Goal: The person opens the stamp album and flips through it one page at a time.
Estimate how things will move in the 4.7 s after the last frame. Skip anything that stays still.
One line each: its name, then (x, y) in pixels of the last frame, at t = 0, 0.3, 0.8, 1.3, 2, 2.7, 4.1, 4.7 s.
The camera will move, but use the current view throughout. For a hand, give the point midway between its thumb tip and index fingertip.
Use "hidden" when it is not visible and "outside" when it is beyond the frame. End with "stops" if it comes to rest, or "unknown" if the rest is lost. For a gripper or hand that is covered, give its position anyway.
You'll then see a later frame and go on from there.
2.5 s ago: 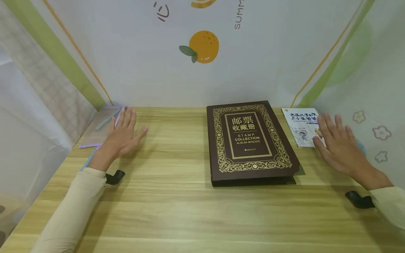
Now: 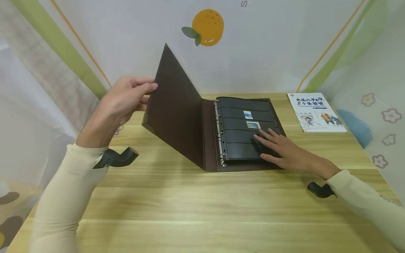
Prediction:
black page with two blue landscape stamps: (249, 130) (249, 130) (249, 130) (249, 130) (249, 130) (254, 130) hidden (230, 107)

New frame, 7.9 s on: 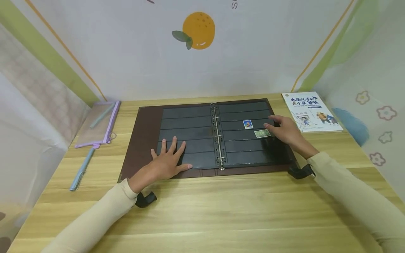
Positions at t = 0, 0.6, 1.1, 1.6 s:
right hand: (268, 120) (273, 116) (275, 111) (284, 129)

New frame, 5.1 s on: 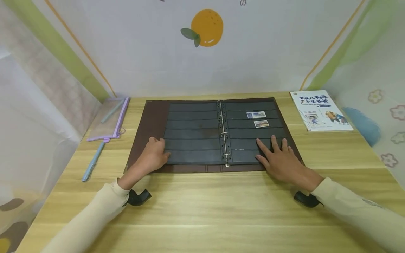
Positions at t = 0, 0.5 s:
left hand: (166, 146) (199, 146)
right hand: (258, 148) (270, 132)

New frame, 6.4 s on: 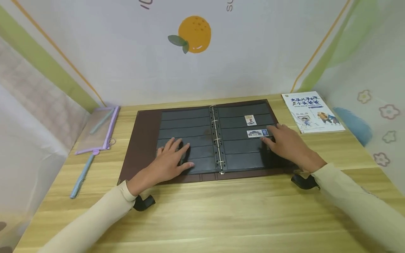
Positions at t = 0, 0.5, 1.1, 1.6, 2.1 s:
right hand: (265, 134) (271, 126) (276, 124) (279, 125) unknown

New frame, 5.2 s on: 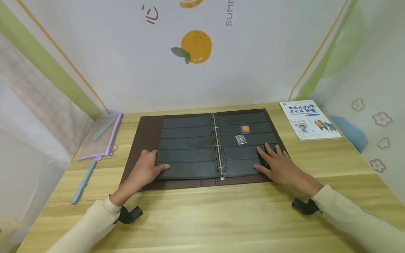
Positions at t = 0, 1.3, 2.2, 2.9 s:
black page with orange and grey stamps: (247, 143) (249, 141) (246, 125) hidden
right hand: (256, 158) (274, 132) (270, 108) unknown

